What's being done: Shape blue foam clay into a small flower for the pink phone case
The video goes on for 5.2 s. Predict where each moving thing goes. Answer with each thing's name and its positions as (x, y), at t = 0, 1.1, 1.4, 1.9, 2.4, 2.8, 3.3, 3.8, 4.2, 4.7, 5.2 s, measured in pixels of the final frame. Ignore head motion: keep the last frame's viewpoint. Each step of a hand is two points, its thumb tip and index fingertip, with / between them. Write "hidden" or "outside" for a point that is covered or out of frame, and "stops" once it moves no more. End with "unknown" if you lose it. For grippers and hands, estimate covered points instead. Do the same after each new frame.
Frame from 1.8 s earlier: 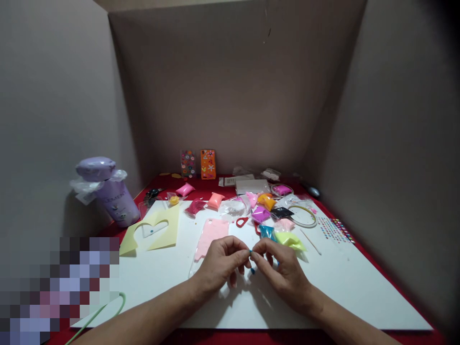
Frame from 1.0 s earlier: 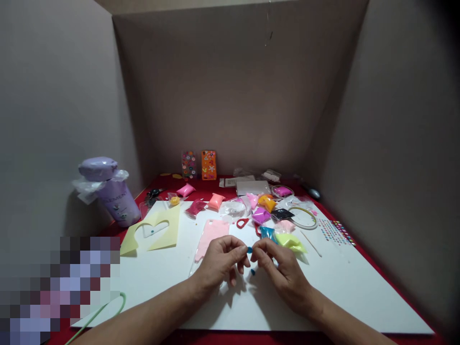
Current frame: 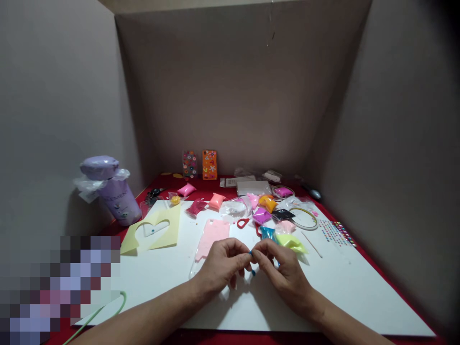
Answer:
small blue clay flower: hidden hidden hidden hidden hidden (246, 258) (245, 244) (248, 248) (249, 249) (250, 251) (249, 247)
left hand: (256, 254)/(249, 257) (251, 245)/(247, 251) (252, 248)/(248, 252) (254, 250)/(249, 256) (244, 255)/(241, 256) (241, 259)/(242, 261) (250, 246)/(243, 245) (252, 249)/(246, 248) (253, 249)/(246, 250) (253, 249)/(247, 251) (250, 245)/(244, 246)
right hand: (257, 252)/(256, 262) (259, 258)/(249, 248) (258, 256)/(251, 248) (257, 256)/(253, 256) (259, 249)/(258, 254) (258, 248)/(257, 253) (261, 249)/(258, 254) (260, 253)/(255, 254) (261, 255)/(254, 255) (262, 254)/(255, 254) (262, 254)/(257, 252)

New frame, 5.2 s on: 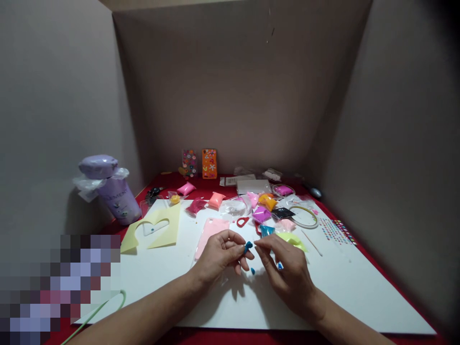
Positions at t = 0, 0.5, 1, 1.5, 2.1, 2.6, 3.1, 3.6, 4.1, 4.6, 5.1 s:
left hand: (249, 244)/(244, 244) (252, 246)/(246, 245) (252, 247)/(244, 244) (252, 249)/(245, 246) (251, 249)/(244, 244) (251, 251)/(245, 245) (252, 251)/(246, 246) (253, 251)/(247, 249) (249, 247)/(244, 245) (241, 246)/(242, 243) (240, 255)/(241, 257)
right hand: (261, 252)/(256, 250) (258, 250)/(258, 257) (258, 253)/(254, 255) (256, 252)/(253, 256) (255, 251)/(248, 253) (253, 253)/(249, 256) (254, 252)/(249, 255) (255, 252)/(252, 257) (259, 247)/(255, 250) (254, 266)/(255, 269) (260, 252)/(256, 257)

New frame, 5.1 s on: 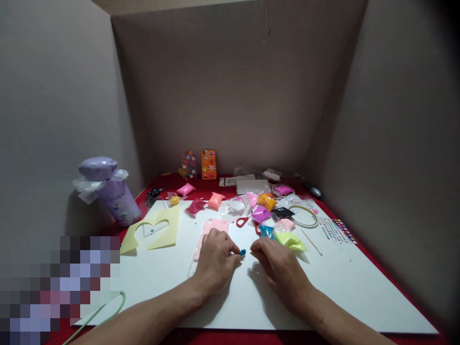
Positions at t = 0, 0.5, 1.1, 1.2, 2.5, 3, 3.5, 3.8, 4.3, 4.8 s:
left hand: (240, 255)/(240, 258) (239, 249)/(238, 251) (241, 248)/(245, 250) (243, 249)/(247, 252) (250, 260)/(252, 263) (250, 257)/(250, 260) (254, 259)/(252, 261) (251, 258)/(250, 260) (252, 262)/(249, 260) (255, 264)/(252, 263)
right hand: (259, 252)/(255, 257) (254, 246)/(259, 253) (257, 246)/(258, 257) (257, 245)/(258, 261) (253, 256)/(257, 269) (255, 254)/(256, 268) (255, 256)/(256, 270) (254, 256)/(256, 269) (255, 257)/(255, 267) (255, 257)/(255, 264)

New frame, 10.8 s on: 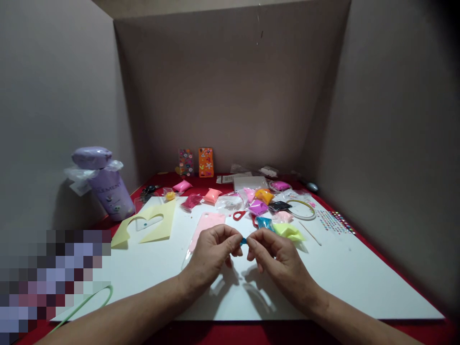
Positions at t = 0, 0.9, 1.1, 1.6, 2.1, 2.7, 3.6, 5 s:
small blue clay flower: hidden (239, 244) (241, 234) (243, 233) (244, 234) (245, 235) (246, 236) (246, 238)
left hand: (244, 234)/(242, 244) (236, 245)/(235, 249) (236, 237)/(237, 243) (244, 236)/(239, 238) (245, 238)/(242, 237) stops

